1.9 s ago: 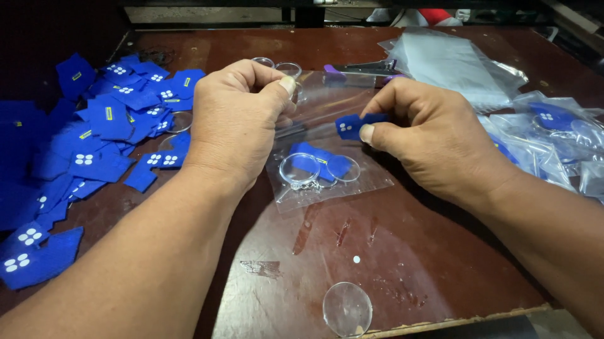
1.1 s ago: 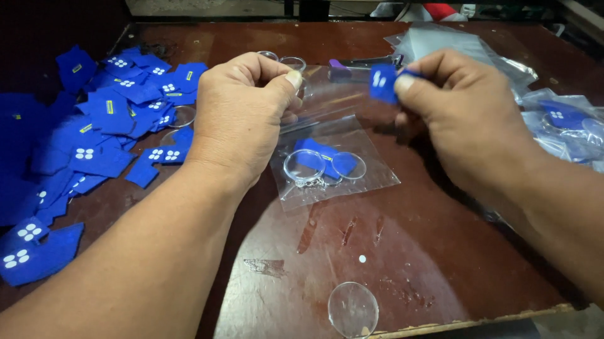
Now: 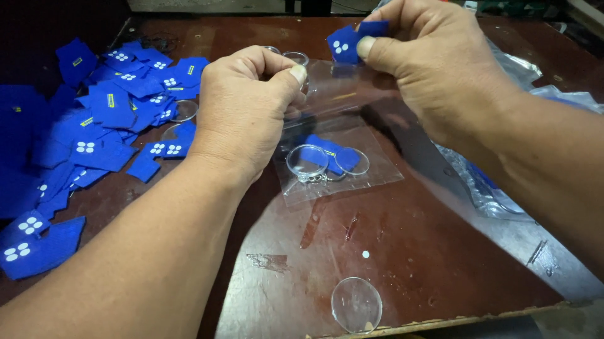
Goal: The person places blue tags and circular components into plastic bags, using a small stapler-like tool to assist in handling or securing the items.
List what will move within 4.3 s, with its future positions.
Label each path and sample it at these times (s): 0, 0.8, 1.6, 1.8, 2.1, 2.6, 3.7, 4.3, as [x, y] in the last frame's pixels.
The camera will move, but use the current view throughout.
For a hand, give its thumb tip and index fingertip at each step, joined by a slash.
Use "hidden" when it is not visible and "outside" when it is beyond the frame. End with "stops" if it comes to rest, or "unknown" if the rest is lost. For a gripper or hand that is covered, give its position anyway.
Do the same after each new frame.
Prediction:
blue tag with white dots: [352, 42] [352, 51] [355, 61] [359, 66] [365, 73] [367, 76] [365, 78] [370, 74]
empty clear plastic bag: [342, 90] [342, 91] [342, 93] [344, 95] [344, 99] [346, 103] [344, 106] [340, 103]
left hand: [300, 74]/[303, 84] [300, 73]/[300, 84] [301, 71]/[303, 84] [301, 75]/[305, 87] [311, 80]/[310, 95] [315, 90]/[316, 102] [313, 89]/[311, 101] [311, 85]/[310, 94]
right hand: [356, 45]/[365, 36] [355, 52]/[361, 45] [356, 66]/[365, 58] [359, 69]/[368, 65] [364, 79]/[376, 73] [365, 82]/[378, 73] [365, 77]/[381, 75] [372, 74]/[381, 61]

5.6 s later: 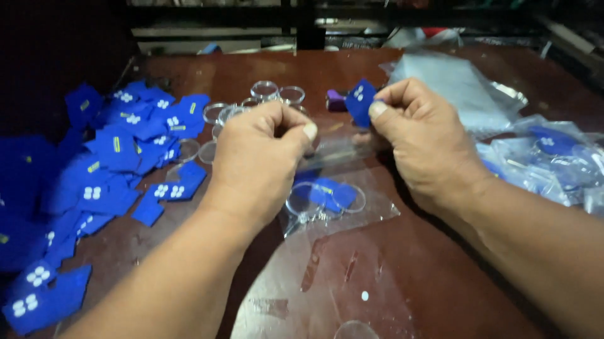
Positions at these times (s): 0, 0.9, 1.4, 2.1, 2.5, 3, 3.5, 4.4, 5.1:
blue tag with white dots: [362, 102] [361, 101] [373, 98] [352, 106] [346, 107] [335, 113] [325, 94] [323, 88] [322, 111]
empty clear plastic bag: [345, 147] [341, 145] [344, 144] [339, 140] [336, 141] [336, 135] [334, 135] [334, 135] [329, 138]
left hand: [309, 132]/[309, 144] [311, 132]/[314, 142] [311, 132]/[312, 142] [307, 131]/[308, 141] [304, 128]/[306, 139] [300, 124]/[302, 136] [298, 119]/[300, 134] [296, 118]/[298, 133] [295, 116]/[298, 127]
right hand: [370, 104]/[374, 108] [362, 125]/[359, 112] [366, 114]/[366, 106] [362, 121]/[359, 113] [352, 120]/[357, 116] [350, 107]/[350, 110] [340, 91]/[336, 89] [340, 86]/[339, 88] [338, 109]/[338, 113]

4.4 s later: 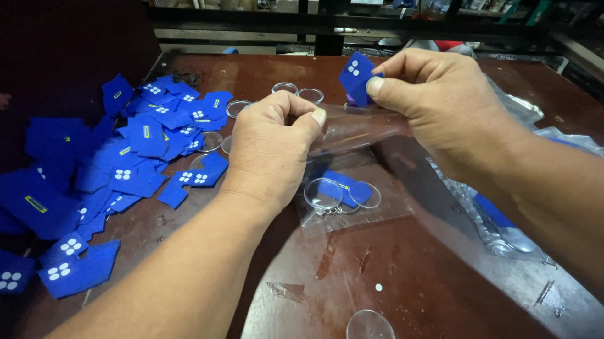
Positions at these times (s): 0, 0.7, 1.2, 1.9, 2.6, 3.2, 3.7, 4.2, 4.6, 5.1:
blue tag with white dots: [359, 78] [354, 101] [365, 79] [372, 87] [357, 100] [360, 135] [377, 171] [377, 171] [387, 171] [395, 176]
empty clear plastic bag: [356, 132] [350, 135] [352, 129] [357, 130] [350, 131] [347, 135] [349, 123] [347, 119] [347, 122] [345, 113]
left hand: [319, 114]/[320, 128] [319, 112]/[321, 123] [316, 112]/[319, 122] [318, 113]/[320, 125] [316, 109]/[318, 120] [319, 112]/[320, 125] [313, 104]/[313, 116] [309, 92]/[310, 102] [311, 112]/[314, 105] [309, 117]/[315, 105]
right hand: [365, 85]/[364, 87] [361, 108]/[360, 111] [370, 88]/[367, 85] [374, 99]/[376, 96] [363, 112]/[364, 107] [360, 109]/[353, 106] [371, 135]/[372, 138] [380, 159]/[381, 158] [387, 173]/[382, 159] [396, 153]/[392, 151]

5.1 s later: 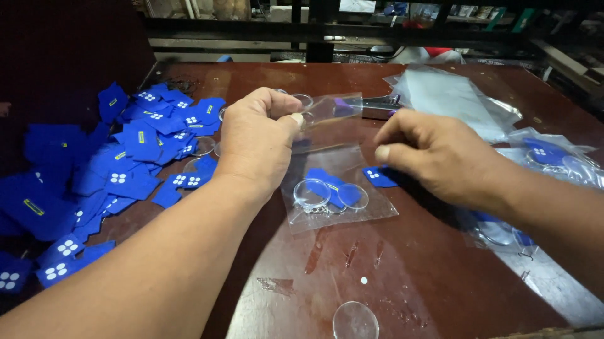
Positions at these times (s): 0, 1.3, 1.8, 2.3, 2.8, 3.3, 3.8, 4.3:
blue tag with white dots: [379, 176] [360, 79] [348, 77] [340, 94] [342, 99] [344, 81] [345, 83] [342, 90]
empty clear plastic bag: [330, 117] [331, 122] [338, 127] stops
left hand: [296, 122]/[302, 110] [304, 118]/[303, 113] [311, 118]/[308, 125] [307, 118]/[307, 123] [306, 117]/[308, 120] [308, 116]/[309, 126] [306, 114]/[307, 127] [307, 116]/[305, 131]
right hand: [379, 154]/[376, 152] [367, 78]/[375, 75] [355, 75]/[361, 72] [349, 97]/[356, 98] [351, 106]/[353, 99] [354, 90]/[357, 88] [355, 92]/[360, 94] [352, 101]/[358, 102]

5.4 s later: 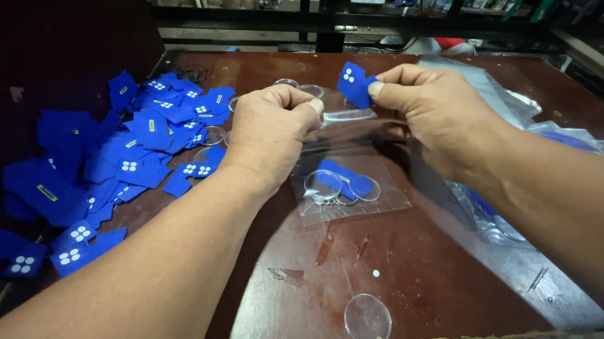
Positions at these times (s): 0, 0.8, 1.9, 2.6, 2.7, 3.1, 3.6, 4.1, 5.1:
blue tag with white dots: [355, 85] [351, 94] [354, 77] [354, 76] [351, 82] [349, 106] [355, 82] [355, 70] [353, 83]
left hand: [318, 107]/[316, 120] [320, 104]/[322, 115] [319, 105]/[318, 120] [316, 103]/[318, 119] [316, 102]/[317, 119] stops
right hand: [367, 89]/[372, 92] [362, 94]/[364, 102] [365, 83]/[374, 88] [364, 83]/[374, 91] [360, 91]/[370, 99] [359, 117]/[367, 119] [359, 99]/[371, 103] [360, 87]/[373, 91] [356, 104]/[367, 104]

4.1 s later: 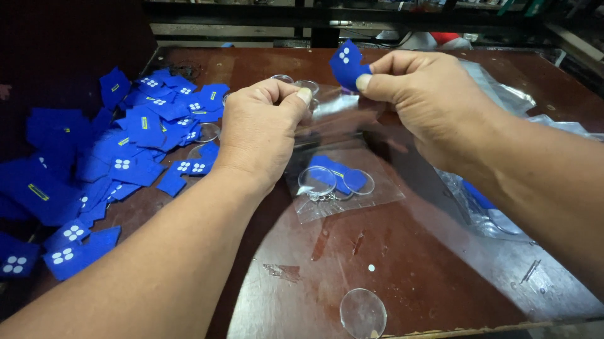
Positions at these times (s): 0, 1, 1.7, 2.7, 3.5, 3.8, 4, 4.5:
blue tag with white dots: [348, 65] [346, 77] [356, 65] [340, 81] [348, 63] [353, 70] [352, 74] [338, 78]
right hand: [354, 82]/[367, 86] [350, 99]/[361, 99] [360, 85]/[365, 90] [350, 99]/[348, 106] [357, 79]/[360, 85] [363, 90]/[369, 106] [360, 95]/[362, 112] [348, 87]/[336, 44]

